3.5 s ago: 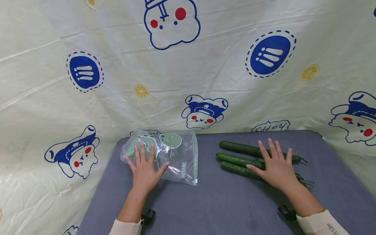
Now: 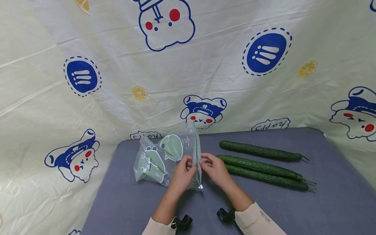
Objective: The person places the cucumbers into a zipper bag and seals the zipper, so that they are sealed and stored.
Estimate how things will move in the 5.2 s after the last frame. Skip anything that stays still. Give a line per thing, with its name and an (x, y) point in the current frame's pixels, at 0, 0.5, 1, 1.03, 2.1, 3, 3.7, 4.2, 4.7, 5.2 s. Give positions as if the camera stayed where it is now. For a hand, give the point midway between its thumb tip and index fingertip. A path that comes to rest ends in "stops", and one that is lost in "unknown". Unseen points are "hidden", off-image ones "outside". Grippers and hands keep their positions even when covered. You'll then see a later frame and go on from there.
clear zipper bag with green print: (168, 159) (170, 156) (168, 156) (168, 156) (160, 156) (163, 154) (163, 153) (163, 154) (164, 155) (165, 161)
long green cucumber: (260, 166) (260, 166) (260, 166) (260, 166) (260, 166) (258, 165) (255, 160) (244, 154) (230, 154) (217, 157)
left hand: (202, 164) (183, 154) (182, 150) (182, 150) (169, 153) (178, 151) (181, 153) (183, 153) (188, 154) (195, 156)
right hand: (205, 157) (211, 157) (209, 153) (209, 153) (256, 160) (275, 166) (274, 161) (265, 155) (252, 154) (241, 157)

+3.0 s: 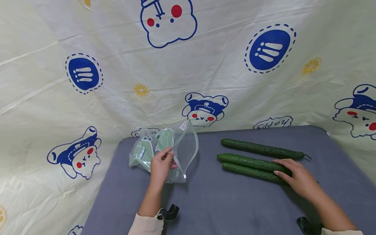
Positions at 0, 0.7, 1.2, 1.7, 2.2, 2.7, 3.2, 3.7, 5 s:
clear zipper bag with green print: (164, 152) (165, 151) (165, 151) (165, 153) (167, 159) (169, 160) stops
long green cucumber: (260, 164) (256, 159) (246, 152) (232, 152) (219, 156) (201, 157) (195, 158) (194, 159) (180, 153)
left hand: (180, 149) (182, 151) (185, 151) (190, 152) (196, 154) (203, 157) (198, 155) (195, 154) (200, 155)
right hand: (277, 165) (276, 160) (267, 153) (254, 153) (243, 155) (224, 156) (217, 155) (217, 156) (200, 149)

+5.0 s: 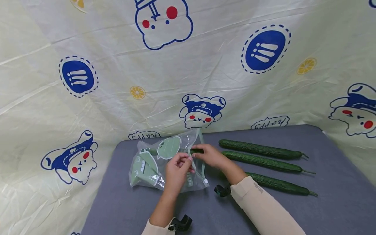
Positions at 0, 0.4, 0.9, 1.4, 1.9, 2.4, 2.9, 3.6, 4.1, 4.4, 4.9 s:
left hand: (198, 157) (192, 156) (190, 156) (187, 155) (184, 154) stops
right hand: (197, 150) (196, 155) (197, 154) (207, 150) (228, 152) (249, 158) (271, 167) (284, 174) (280, 179) stops

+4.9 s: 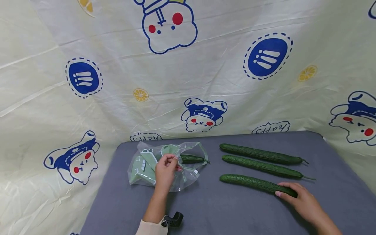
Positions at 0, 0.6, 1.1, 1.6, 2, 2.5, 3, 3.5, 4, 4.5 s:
long green cucumber: (263, 185) (260, 178) (252, 169) (244, 164) (236, 162) (223, 162) (211, 165) (199, 166) (198, 170) (201, 171)
right hand: (280, 184) (277, 178) (270, 171) (261, 165) (253, 162) (243, 162) (233, 163) (221, 165) (218, 169) (225, 171)

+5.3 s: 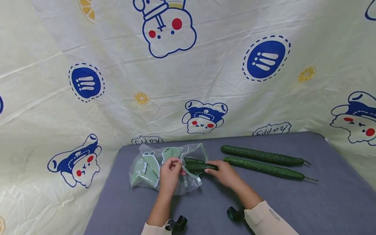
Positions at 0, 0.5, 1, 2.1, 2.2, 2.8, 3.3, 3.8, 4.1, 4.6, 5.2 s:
long green cucumber: (190, 166) (186, 166) (182, 168) (184, 170) (184, 170) (187, 172) stops
right hand: (211, 166) (200, 163) (196, 166) (199, 167) (200, 167) (215, 160) (231, 158) (252, 156) (262, 157) (276, 158) (286, 158)

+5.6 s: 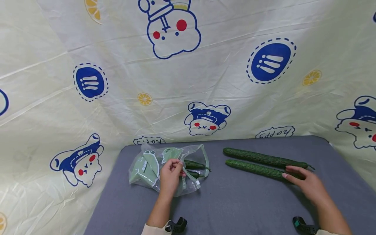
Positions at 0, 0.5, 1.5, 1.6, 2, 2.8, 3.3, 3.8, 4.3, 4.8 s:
long green cucumber: (266, 171) (266, 171) (267, 172) (267, 172) (261, 169) (236, 167) (222, 164) (210, 162) (198, 161) (192, 161)
right hand: (289, 168) (287, 171) (287, 172) (288, 172) (280, 170) (255, 167) (243, 164) (233, 162) (220, 160) (216, 161)

